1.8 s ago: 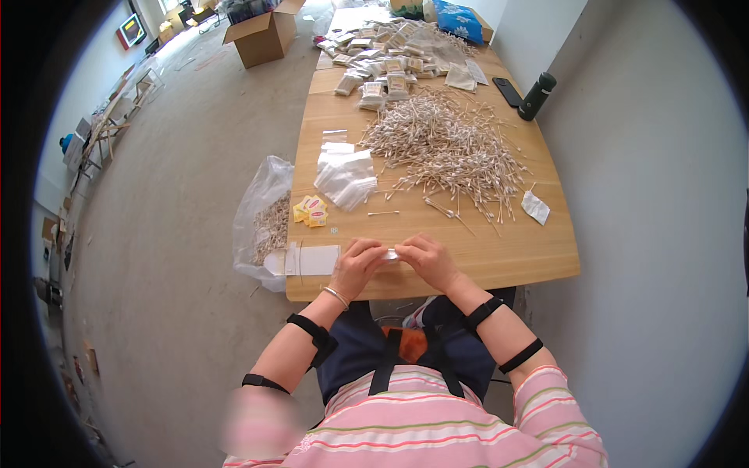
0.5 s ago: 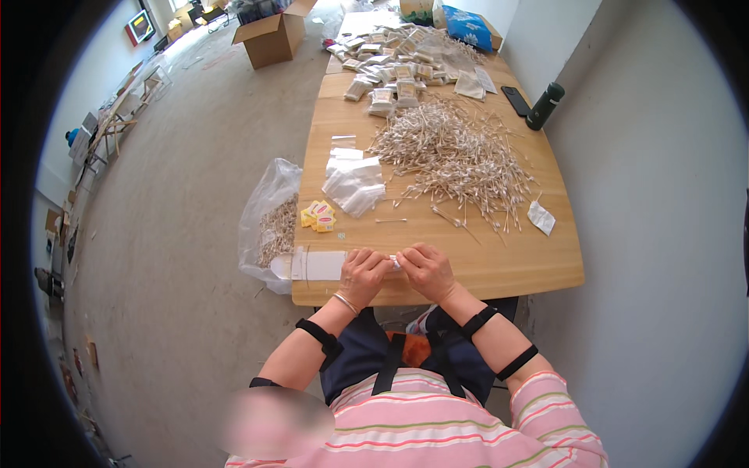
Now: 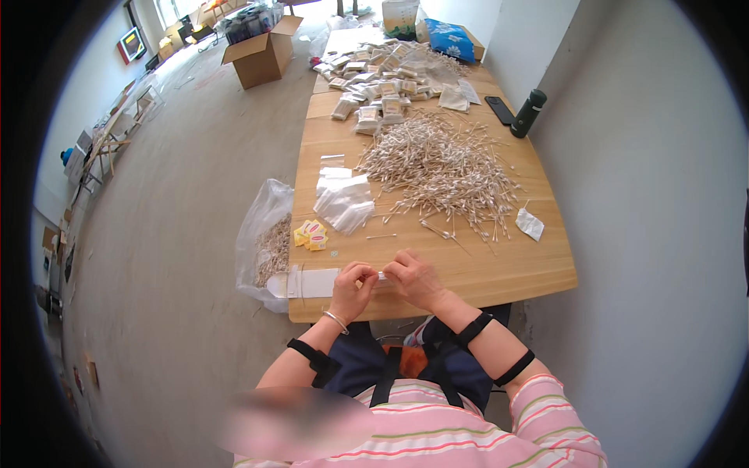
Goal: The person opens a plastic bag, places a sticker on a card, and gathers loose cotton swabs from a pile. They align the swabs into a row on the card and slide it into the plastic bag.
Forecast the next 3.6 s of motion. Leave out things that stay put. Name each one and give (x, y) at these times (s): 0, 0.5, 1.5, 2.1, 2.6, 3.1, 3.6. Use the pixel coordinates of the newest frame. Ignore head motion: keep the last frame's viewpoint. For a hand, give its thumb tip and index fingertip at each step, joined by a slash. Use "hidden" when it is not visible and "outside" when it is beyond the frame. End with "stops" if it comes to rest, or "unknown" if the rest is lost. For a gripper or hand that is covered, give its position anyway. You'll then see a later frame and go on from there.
small clear plastic bag: hidden hidden (357, 220) (353, 225) (330, 245) (331, 253) (322, 252)
left hand: (377, 277)/(374, 274) (375, 279)/(372, 277) (357, 282)/(355, 281) (351, 264)/(350, 259) (332, 250)/(333, 253) (329, 252)/(331, 253) (327, 255)/(323, 250)
right hand: (390, 276)/(390, 274) (389, 278)/(396, 276) (364, 214)/(371, 199) (365, 242)/(365, 241) (353, 266)/(351, 266) (347, 259)/(344, 260) (326, 243)/(332, 248)

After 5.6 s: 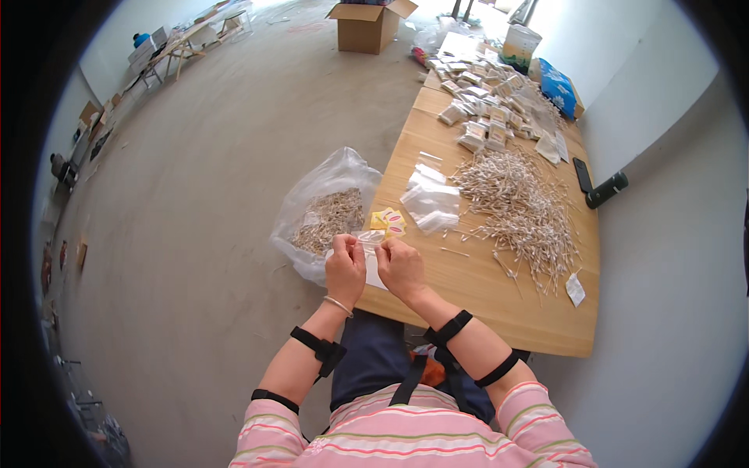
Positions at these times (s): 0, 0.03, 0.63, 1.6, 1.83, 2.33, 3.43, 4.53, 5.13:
small clear plastic bag: (367, 241) (364, 242) (318, 248) (338, 259) (334, 255) (324, 249) (329, 256) (341, 256) (341, 256)
small bunch of cotton swabs: hidden hidden hidden hidden hidden hidden hidden (540, 256) (481, 264)
left hand: (360, 243)/(351, 243) (357, 243)/(348, 243) (314, 256)/(320, 263) (337, 268)/(341, 273) (332, 262)/(337, 268) (329, 258)/(328, 262) (334, 268)/(328, 265) (433, 282)/(441, 255) (444, 283)/(451, 277)
right hand: (380, 247)/(384, 250) (376, 247)/(381, 250) (330, 244)/(333, 244) (349, 249)/(349, 248) (349, 249)/(348, 250) (347, 251)/(346, 252) (346, 247)/(344, 248) (531, 242)/(549, 238) (463, 281)/(470, 260)

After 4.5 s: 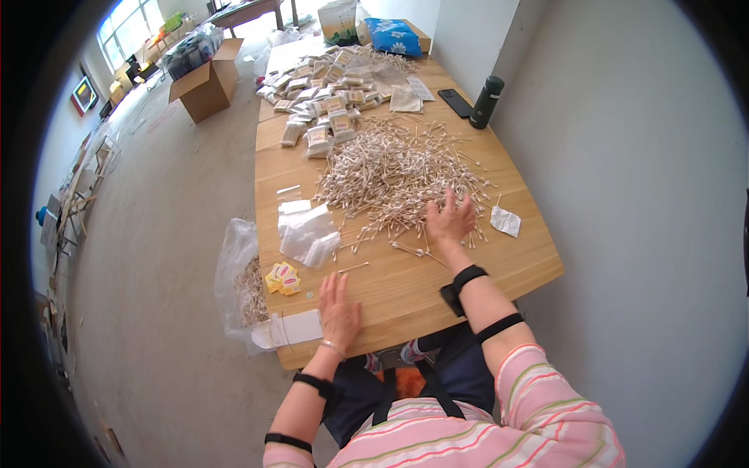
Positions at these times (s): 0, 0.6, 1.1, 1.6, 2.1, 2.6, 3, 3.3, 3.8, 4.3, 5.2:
small bunch of cotton swabs: (445, 213) (390, 259) (370, 281) (378, 290) (377, 293) (382, 292) (375, 289) (380, 290) (376, 286) (379, 285) (365, 301)
left hand: (354, 304)/(344, 278) (364, 299)/(367, 290) (370, 300)/(370, 294) (373, 299)/(371, 288) (373, 295)/(365, 286) (376, 299)/(372, 291) (373, 296)/(367, 282) (374, 298)/(368, 285) (374, 298)/(370, 283) (375, 298)/(371, 278) (351, 301)/(351, 282)
right hand: (427, 206)/(444, 189) (382, 285)/(376, 263) (382, 287)/(376, 277) (372, 270)/(370, 261) (390, 263)/(388, 257) (411, 258)/(408, 253) (379, 283)/(373, 279) (398, 259)/(397, 255) (379, 276)/(378, 274) (387, 266)/(383, 265) (370, 333)/(374, 291)

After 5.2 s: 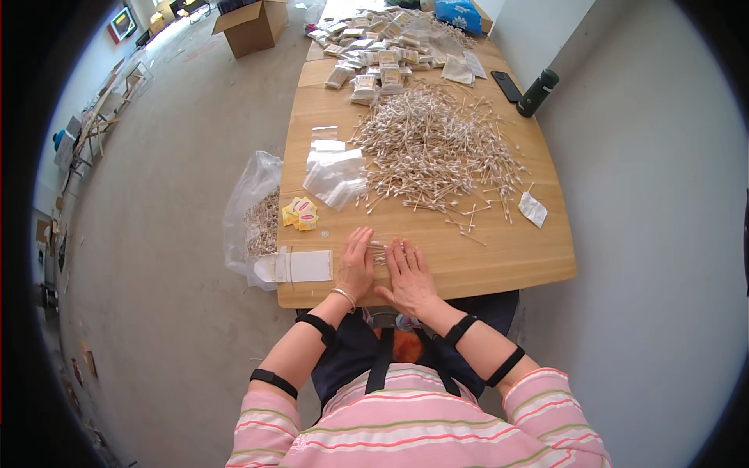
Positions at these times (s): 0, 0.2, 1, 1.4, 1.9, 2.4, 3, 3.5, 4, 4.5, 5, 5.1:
left hand: (366, 250)/(371, 230) (375, 263)/(371, 232) (389, 265)/(380, 226) (395, 263)/(389, 230) (326, 217)/(333, 224) (355, 243)/(344, 222) (386, 263)/(380, 229) (386, 266)/(385, 235) (387, 266)/(378, 229) (388, 262)/(373, 227) (379, 259)/(379, 236) (377, 256)/(380, 236)
right hand: (377, 288)/(391, 245) (379, 297)/(390, 255) (415, 250)/(414, 244) (430, 243)/(424, 239) (427, 246)/(428, 238) (427, 234)/(431, 232) (394, 271)/(402, 237) (448, 229)/(455, 215) (399, 234)/(400, 231) (404, 230)/(401, 228) (411, 260)/(410, 253) (411, 263)/(411, 258)

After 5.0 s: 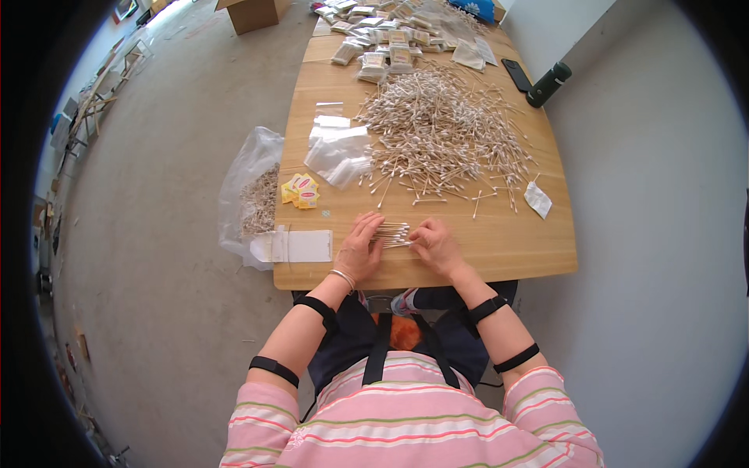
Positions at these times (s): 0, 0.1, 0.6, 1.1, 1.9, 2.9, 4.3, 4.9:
small bunch of cotton swabs: (391, 235) (393, 234) (391, 235) (391, 233) (393, 234) (391, 235) (376, 245) (383, 239)
left hand: (382, 241)/(384, 217) (380, 238)/(384, 217) (380, 231)/(381, 225) (299, 208)/(293, 197) (384, 250)/(382, 227) (344, 202)/(344, 202) (362, 222)/(365, 206) (384, 205)/(383, 194)
right hand: (415, 243)/(414, 236) (414, 246)/(414, 241) (408, 234)/(409, 226) (404, 242)/(407, 211) (419, 230)/(414, 218) (406, 222)/(404, 214) (369, 270)/(389, 227) (412, 217)/(410, 203)

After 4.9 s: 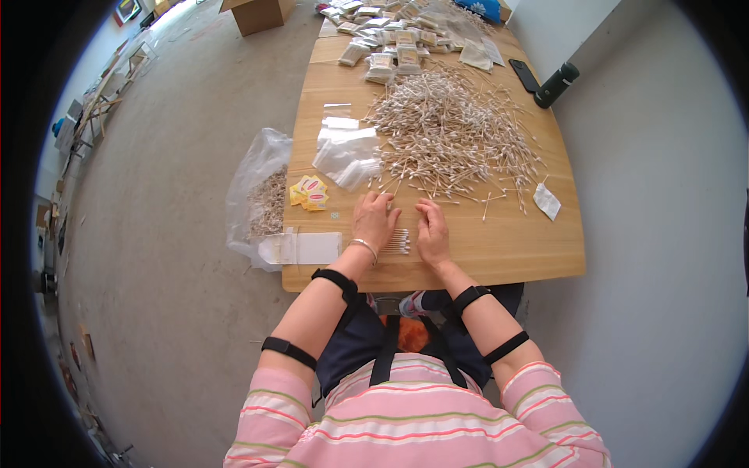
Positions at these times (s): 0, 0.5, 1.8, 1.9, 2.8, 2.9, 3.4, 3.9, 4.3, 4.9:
left hand: (392, 207)/(390, 196) (375, 230)/(379, 223) (361, 213)/(373, 202) (359, 214)/(372, 203) (390, 280)/(384, 247) (389, 281)/(384, 247) (390, 274)/(383, 240) (394, 266)/(383, 233) (395, 259)/(383, 230) (384, 250)/(378, 222)
right hand: (420, 219)/(418, 204) (416, 214)/(412, 198) (402, 219)/(408, 197) (401, 223)/(409, 199) unknown

